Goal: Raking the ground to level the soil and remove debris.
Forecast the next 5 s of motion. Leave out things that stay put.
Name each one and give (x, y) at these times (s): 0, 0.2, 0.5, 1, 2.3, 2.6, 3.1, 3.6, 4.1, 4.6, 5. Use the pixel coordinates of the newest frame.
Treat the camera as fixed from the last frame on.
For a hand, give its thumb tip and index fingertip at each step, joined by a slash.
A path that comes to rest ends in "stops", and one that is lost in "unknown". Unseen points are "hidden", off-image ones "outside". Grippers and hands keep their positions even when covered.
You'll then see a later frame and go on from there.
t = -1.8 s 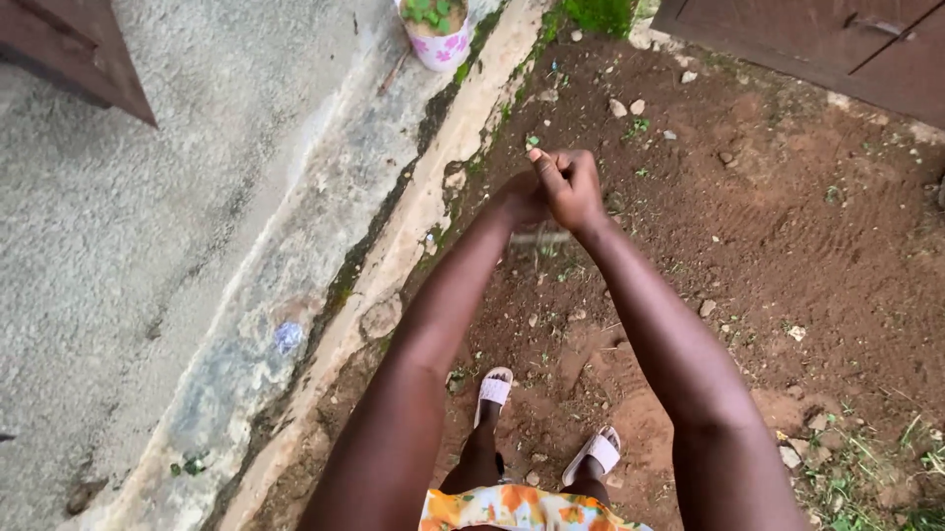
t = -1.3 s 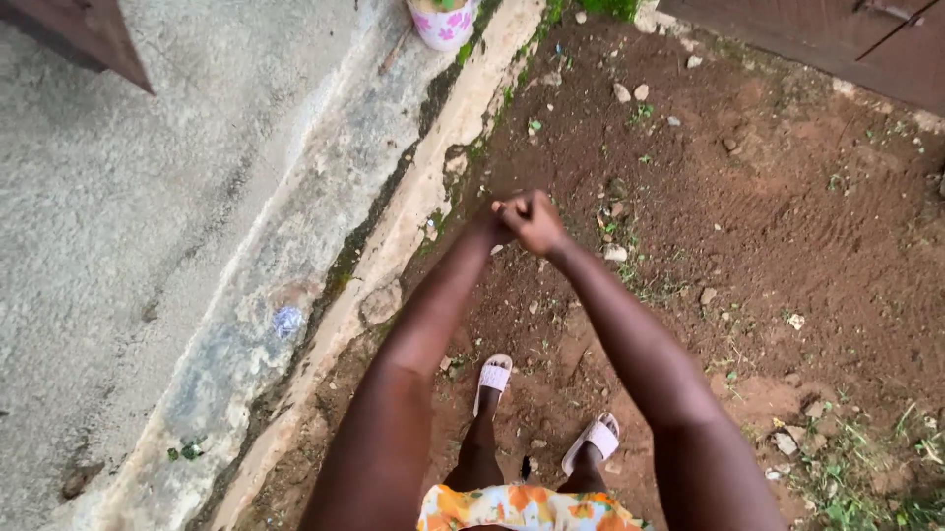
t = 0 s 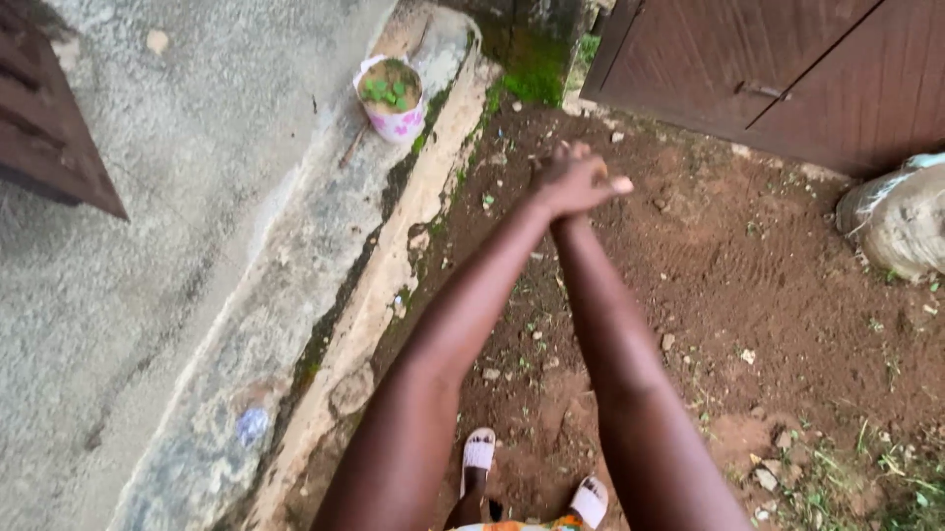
long-handled metal rake: (537, 243) (520, 184) (513, 88) (507, 73) (556, 40) (541, 71) (545, 89) (530, 156) (576, 88) (564, 83) (567, 113)
left hand: (616, 183)/(606, 170) (643, 200)/(593, 204) (583, 116)/(557, 104) (552, 80)/(534, 81) (578, 46)/(575, 55) (562, 95)/(555, 103) (563, 111)/(562, 116) (571, 109)/(569, 122) (599, 73)/(601, 82) (599, 111)/(593, 123) (581, 134)/(584, 141)
right hand: (572, 196)/(583, 183) (548, 151)/(565, 127) (515, 98)/(525, 86) outside (569, 16)/(571, 41) (558, 52)/(568, 71) (551, 64)/(552, 87) (557, 64)/(562, 94) (587, 38)/(590, 67) (591, 72)/(594, 95) (575, 91)/(582, 103)

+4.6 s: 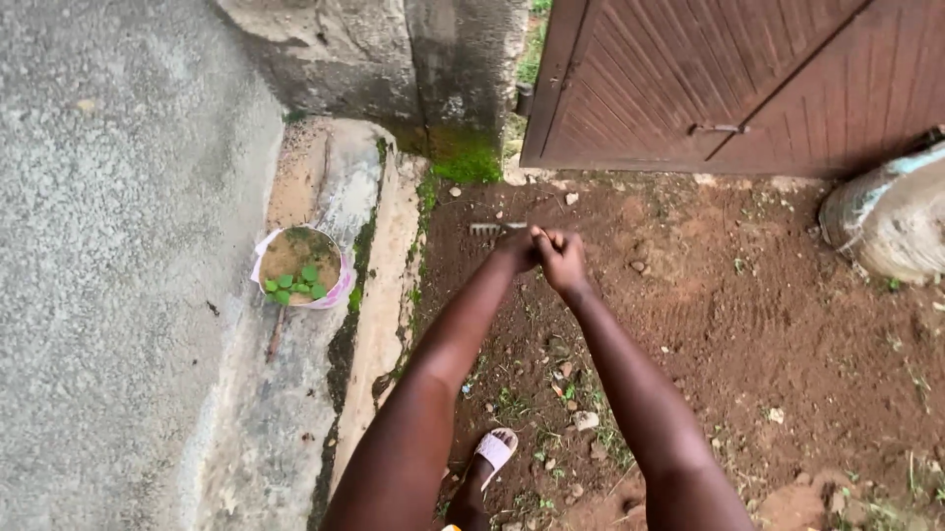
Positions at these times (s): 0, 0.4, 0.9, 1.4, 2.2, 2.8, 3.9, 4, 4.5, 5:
long-handled metal rake: (506, 229) (517, 285) (555, 354) (571, 252) (541, 401) (543, 490) (453, 417) (438, 450) (416, 390) (396, 436)
left hand: (553, 244)/(549, 255) (539, 293)/(543, 295) (611, 324)/(620, 301) (612, 271)/(602, 286) (576, 421)/(584, 398) (588, 428)/(582, 418) (499, 409)/(504, 389) (496, 404)/(502, 381) (458, 369)/(455, 361) (443, 382)/(441, 373)
right hand: (535, 230)/(543, 254) (521, 279)/(532, 290) (616, 272)/(619, 311) (598, 262)/(600, 283) (536, 361)/(544, 379) (586, 428)/(594, 466) (446, 378)/(461, 407) (445, 374)/(457, 407) (403, 379)/(413, 394) (376, 363)/(407, 364)

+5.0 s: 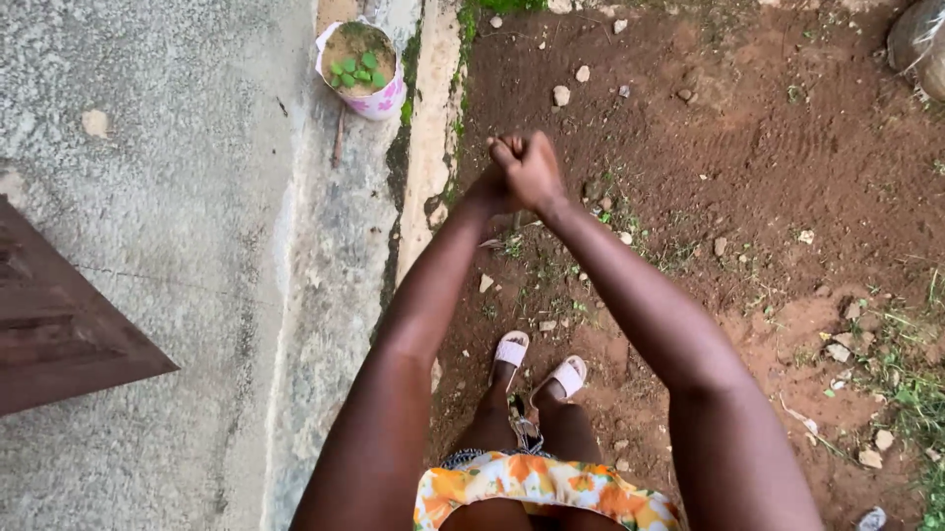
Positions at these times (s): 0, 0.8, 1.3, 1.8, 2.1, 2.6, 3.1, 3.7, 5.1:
long-handled metal rake: (509, 221) (507, 139) (494, 232) (555, 225) (568, 248) (595, 289) (719, 174) (660, 179) (783, 201)
left hand: (549, 172)/(547, 165) (535, 157)/(533, 161) (536, 185)/(526, 175) (589, 186)/(588, 172) (612, 202)/(616, 188) (678, 245)/(658, 236) (734, 177)/(742, 166) (686, 158)/(684, 147) (812, 176)/(802, 170)
right hand: (494, 142)/(519, 148) (512, 150)/(521, 169) (503, 108)/(518, 145) (564, 122)/(576, 159) (586, 148)/(598, 183) (668, 148)/(668, 193) (733, 147)/(748, 178) (699, 104)/(703, 135) (864, 103)/(855, 151)

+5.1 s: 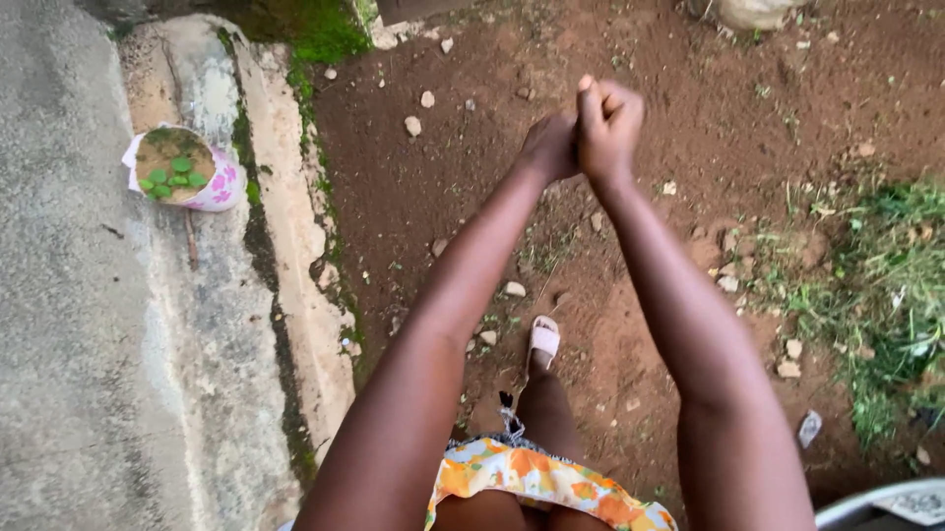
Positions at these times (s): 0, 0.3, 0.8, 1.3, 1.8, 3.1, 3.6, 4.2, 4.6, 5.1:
long-handled metal rake: (576, 177) (523, 136) (554, 179) (558, 274) (575, 391) (643, 340) (587, 381) (630, 500) (703, 401) (647, 272)
left hand: (598, 142)/(592, 137) (577, 134)/(576, 140) (588, 144)/(580, 132) (584, 227)/(578, 224) (614, 324)/(610, 316) (651, 310)/(645, 310) (620, 327)/(614, 319) (694, 388)/(696, 357) (723, 356)/(725, 340) (666, 241)/(667, 233)
right hand: (586, 80)/(601, 121) (552, 111)/(565, 140) (558, 90)/(564, 123) (569, 193)/(577, 226) (620, 332)/(626, 359) (703, 361)/(678, 378) (607, 350)/(612, 377) (706, 449)/(714, 477) (733, 422)/(755, 453) (663, 250)/(687, 275)

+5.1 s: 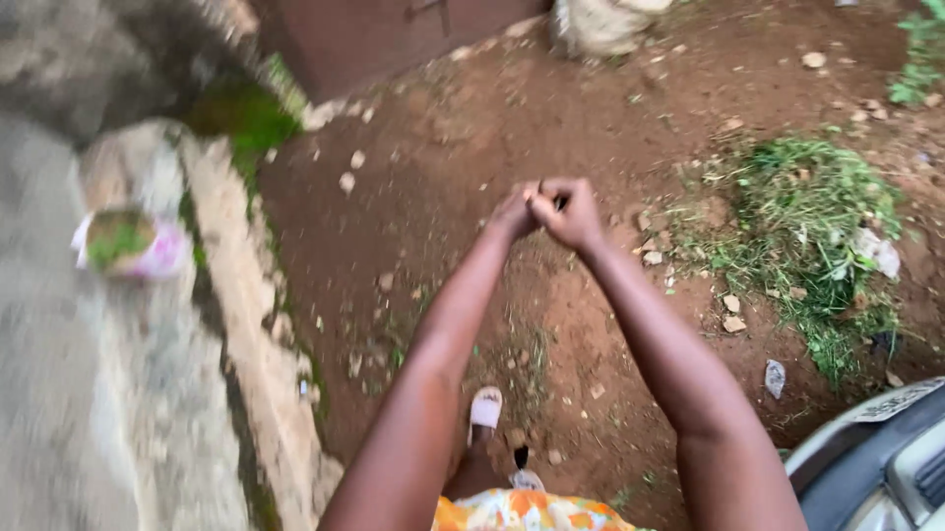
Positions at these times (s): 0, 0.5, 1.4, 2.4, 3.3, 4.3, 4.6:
long-handled metal rake: (540, 221) (527, 180) (603, 171) (650, 165) (648, 146) (650, 319) (646, 332)
left hand: (556, 201)/(559, 197) (548, 180)/(550, 178) (612, 155)/(615, 152) (650, 177)/(651, 168) (692, 149)/(685, 155) (682, 275)/(680, 257) (626, 299)/(625, 278)
right hand: (532, 188)/(556, 205) (520, 159)/(538, 179) (616, 96)/(632, 131) (669, 107)/(682, 141) (700, 124)/(717, 143) (679, 222)/(697, 252) (663, 235)/(686, 266)

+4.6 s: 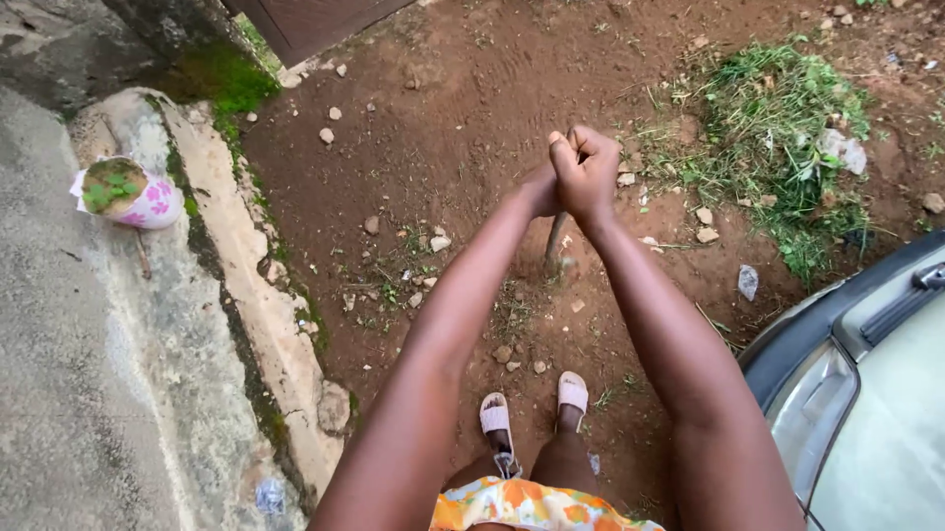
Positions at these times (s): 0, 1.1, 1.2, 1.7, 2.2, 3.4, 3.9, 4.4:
long-handled metal rake: (557, 236) (443, 249) (421, 242) (409, 246) (383, 277) (377, 279) (360, 292) (413, 341)
left hand: (541, 210)/(542, 193) (458, 194)/(456, 180) (442, 195)/(443, 191) (421, 205)/(425, 213) (382, 225)/(370, 206) (381, 225)/(377, 226) (347, 235)/(340, 235) (394, 250)/(395, 260)
right hand: (554, 137)/(579, 165) (403, 164)/(437, 184) (389, 178)/(422, 197) (379, 205)/(402, 225) (304, 203)/(334, 216) (319, 219)/(352, 233) (296, 240)/(323, 252) (322, 211)/(346, 225)

